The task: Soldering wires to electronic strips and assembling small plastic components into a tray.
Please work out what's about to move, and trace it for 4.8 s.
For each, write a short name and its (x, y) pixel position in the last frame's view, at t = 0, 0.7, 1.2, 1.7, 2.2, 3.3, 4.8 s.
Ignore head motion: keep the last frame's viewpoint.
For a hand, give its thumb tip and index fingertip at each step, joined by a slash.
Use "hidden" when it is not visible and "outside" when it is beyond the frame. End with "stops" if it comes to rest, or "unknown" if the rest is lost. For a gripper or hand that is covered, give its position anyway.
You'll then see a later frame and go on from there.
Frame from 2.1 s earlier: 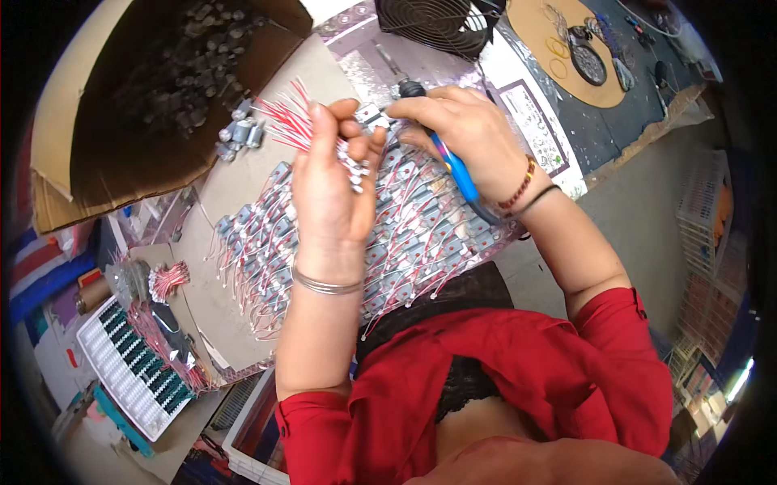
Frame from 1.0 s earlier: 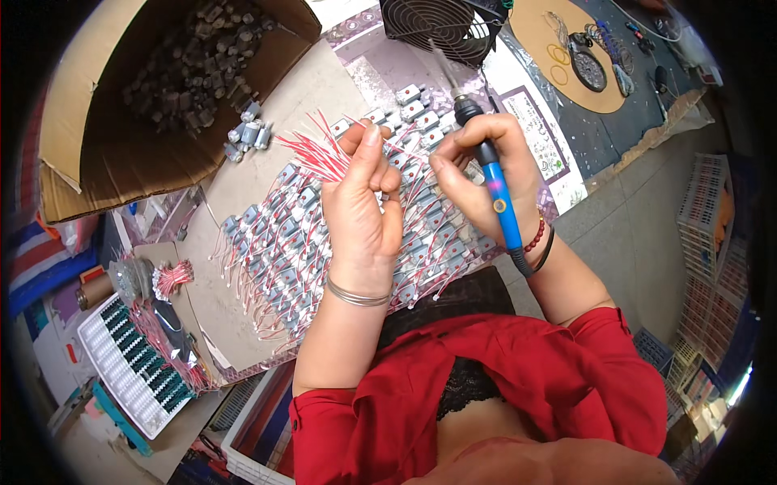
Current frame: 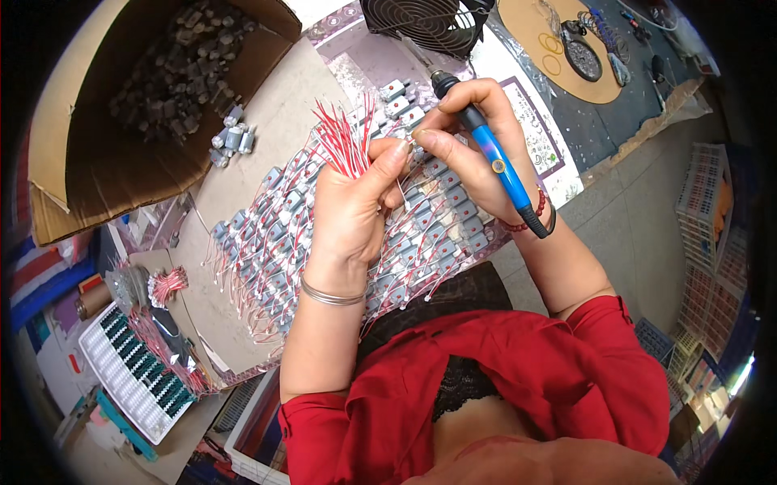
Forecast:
blue soldering iron: (477, 129) (480, 131) (475, 131) (497, 159) (490, 165) (484, 158) (431, 152)
bunch of red and white wires: (350, 158) (363, 143) (345, 138) (361, 116) (357, 116) (354, 114) (318, 157)
left hand: (399, 147)/(404, 147) (418, 142)/(417, 141) (390, 126)/(396, 130) (379, 119)/(368, 115) (375, 118)/(365, 113) (377, 113)/(366, 116) (292, 137)/(322, 134)
right hand: (423, 137)/(439, 108) (430, 133)/(442, 108) (426, 138)/(433, 106) (459, 150)/(474, 137) (450, 152)/(465, 144) (443, 144)/(457, 134) (395, 164)/(396, 142)

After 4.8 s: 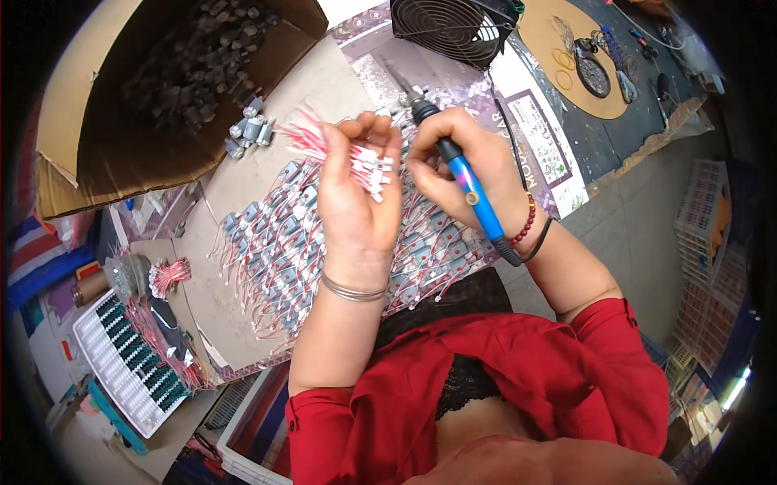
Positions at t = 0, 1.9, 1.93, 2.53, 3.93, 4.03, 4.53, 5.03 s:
blue soldering iron: (452, 155) (495, 135) (492, 138) (503, 153) (498, 146) (514, 150) (676, 177) (659, 165)
bunch of red and white wires: (340, 153) (363, 149) (362, 146) (370, 98) (371, 98) (369, 97) (338, 93) (299, 112)
left hand: (315, 131)/(346, 131) (413, 138)/(417, 140) (410, 136)/(414, 138) (392, 104)/(380, 103) (390, 100)/(376, 108) (387, 102)/(373, 109) (374, 83)/(365, 80) (348, 108)/(336, 109)
right hand: (416, 165)/(420, 143) (440, 136)/(455, 110) (440, 138)/(453, 111) (463, 140)/(478, 127) (456, 134)/(472, 122) (471, 134)/(487, 125) (676, 145)/(670, 154) (649, 130)/(648, 136)

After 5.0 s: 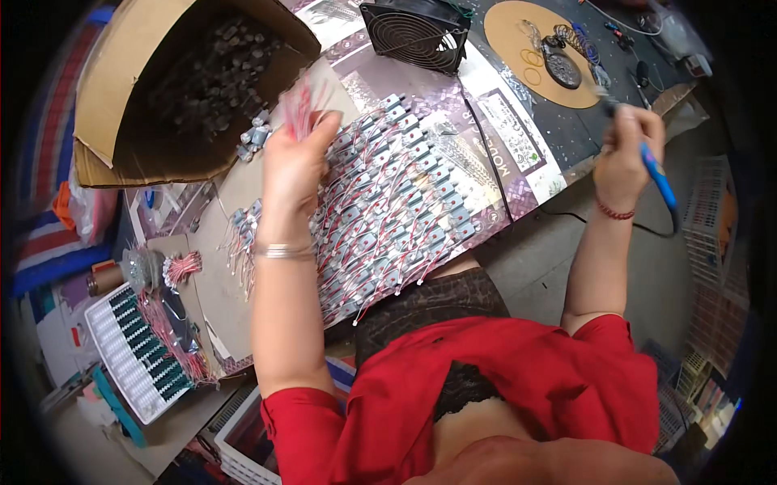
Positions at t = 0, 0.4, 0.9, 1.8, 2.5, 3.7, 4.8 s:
blue soldering iron: (634, 139) (478, 116) (460, 110) (465, 118) (457, 118) (462, 121) (472, 123)
bunch of red and white wires: (300, 119) (365, 101) (361, 101) (362, 100) (361, 99) (357, 98) (353, 98)
left hand: (339, 114)/(332, 117) (381, 118)/(375, 115) (380, 114)/(372, 119) (383, 117)/(380, 117) (384, 114)/(382, 116) (377, 105)/(372, 123) (375, 101)/(374, 112)
right hand: (618, 106)/(618, 113) (449, 116)/(461, 110) (432, 113)/(445, 108) (441, 121)/(454, 116) (432, 122)/(446, 115) (436, 124)/(449, 116) (446, 125)/(460, 119)

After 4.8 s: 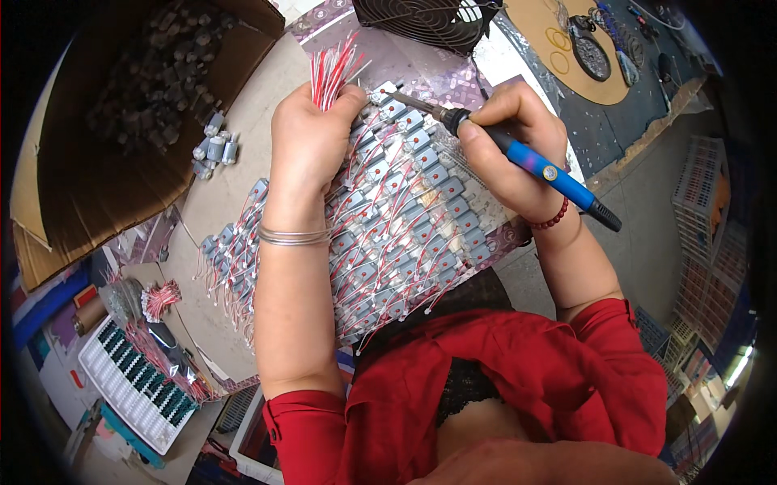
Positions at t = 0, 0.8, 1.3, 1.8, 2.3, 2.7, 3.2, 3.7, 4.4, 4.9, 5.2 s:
blue soldering iron: (507, 147) (502, 148) (493, 151) (598, 154) (692, 155) (686, 167) (676, 119) (674, 126) stops
bunch of red and white wires: (327, 86) (340, 90) (343, 90) (348, 87) (347, 81) (335, 84) (149, 267) (215, 331) (218, 349) stops
row of small grey motors: hidden hidden hidden hidden (446, 172) (446, 172) (446, 172) (446, 172) (460, 174) (458, 178) (463, 180)
left hand: (357, 89)/(356, 102) (370, 104)/(366, 112) (370, 106)/(364, 106) (370, 105)/(363, 114) (370, 104)/(362, 110) (371, 100)/(363, 109) (125, 254)/(157, 232) (226, 323)/(212, 328) (264, 345)/(245, 341) (452, 282)/(429, 238) (444, 269)/(440, 248)
right hand: (458, 130)/(476, 122) (458, 135)/(472, 126) (448, 136)/(463, 127) (568, 127)/(570, 130) (679, 117)/(677, 124) (683, 136)/(681, 147) (649, 69)/(649, 73) (607, 82)/(593, 68) (422, 103)/(404, 93) (452, 160)/(417, 131) (429, 163)/(420, 146)

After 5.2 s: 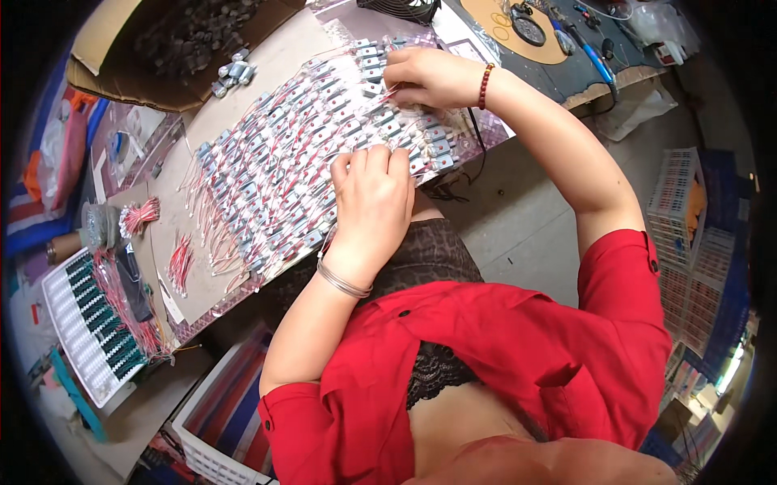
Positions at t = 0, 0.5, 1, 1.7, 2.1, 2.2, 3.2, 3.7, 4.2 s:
blue soldering iron: (586, 48) (586, 48) (586, 48) (586, 48) (586, 48) (586, 48) (602, 59) (522, 63) (520, 108)
row of small grey motors: (422, 107) (427, 115) (431, 116) (423, 90) (418, 84) stops
small component with thin wire leads: hidden hidden hidden hidden hidden hidden (161, 224) (384, 140) (423, 138)
left hand: (408, 184)/(404, 156) (395, 162)/(394, 156) (426, 190)/(422, 183) (416, 164)/(407, 160) (309, 187)/(300, 186) (185, 224)/(185, 220) (155, 228)/(157, 226) (377, 135)/(374, 136) (416, 141)/(413, 136)
right hand: (396, 99)/(390, 86) (428, 148)/(405, 111) (416, 129)/(412, 116) (402, 89)/(382, 68) (544, 65)/(547, 51) (569, 72)/(570, 62) (600, 55)/(586, 51) (491, 109)/(498, 88) (481, 144)/(479, 119)

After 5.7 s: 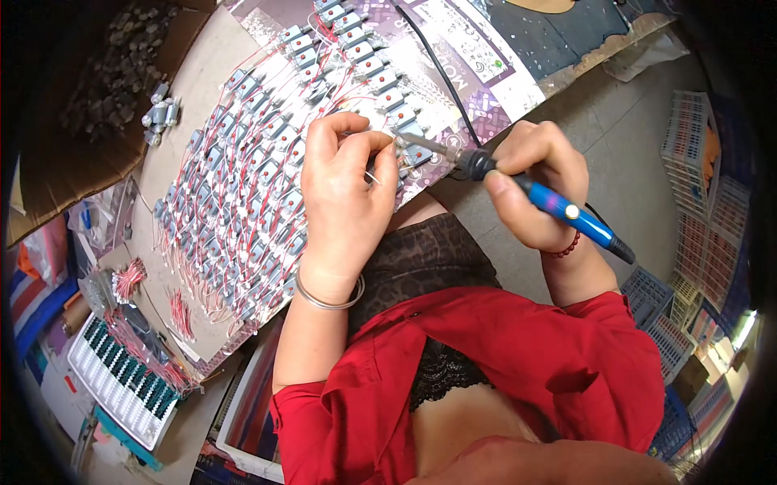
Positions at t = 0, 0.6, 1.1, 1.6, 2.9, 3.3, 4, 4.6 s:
blue soldering iron: (529, 192) (455, 158) (518, 198) (526, 217) (667, 100) (620, 6) (608, 1) (608, 1)
small component with thin wire leads: (388, 148) (392, 147) (398, 149) (401, 156) hidden hidden (401, 163) (408, 164)
left hand: (385, 150)/(382, 142) (389, 157)/(384, 141) (387, 156)/(384, 149) (388, 157)/(383, 151) (383, 155)/(377, 153) (329, 141)/(328, 131) (362, 141)/(360, 134) (392, 163)/(391, 157)
right hand: (483, 182)/(500, 164) (414, 152)/(426, 140) (476, 208)/(477, 145) (497, 205)/(510, 194) (648, 55)/(642, 62) outside (436, 161)/(430, 147) (433, 161)/(426, 148)

